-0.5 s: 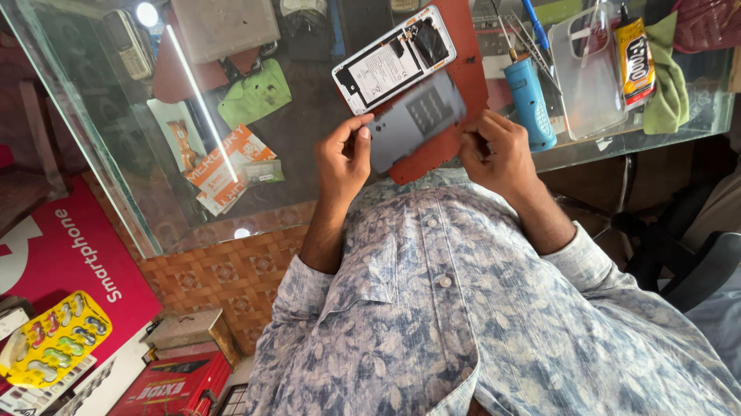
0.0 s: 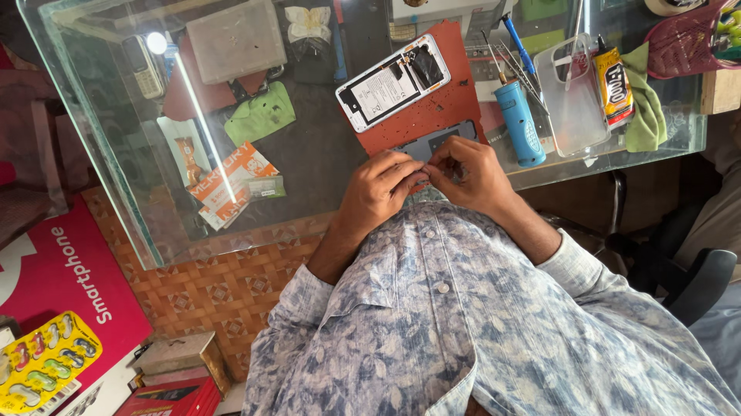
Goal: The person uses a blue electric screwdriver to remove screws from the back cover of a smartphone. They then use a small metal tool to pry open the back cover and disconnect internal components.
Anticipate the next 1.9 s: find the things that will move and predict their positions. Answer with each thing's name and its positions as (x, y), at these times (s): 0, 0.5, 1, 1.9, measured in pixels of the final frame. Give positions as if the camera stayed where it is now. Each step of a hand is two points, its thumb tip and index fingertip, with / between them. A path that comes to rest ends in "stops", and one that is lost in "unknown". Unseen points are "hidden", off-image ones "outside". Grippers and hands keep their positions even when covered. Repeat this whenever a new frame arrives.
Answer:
blue electric screwdriver: (519, 121) (519, 121) (519, 121) (432, 167)
left hand: (424, 178)/(420, 164) (384, 147)/(371, 151) (366, 134)/(342, 113) (420, 111)/(443, 104)
right hand: (427, 174)/(438, 164) (475, 98)/(481, 86) (567, 52)/outside (431, 152)/(431, 120)

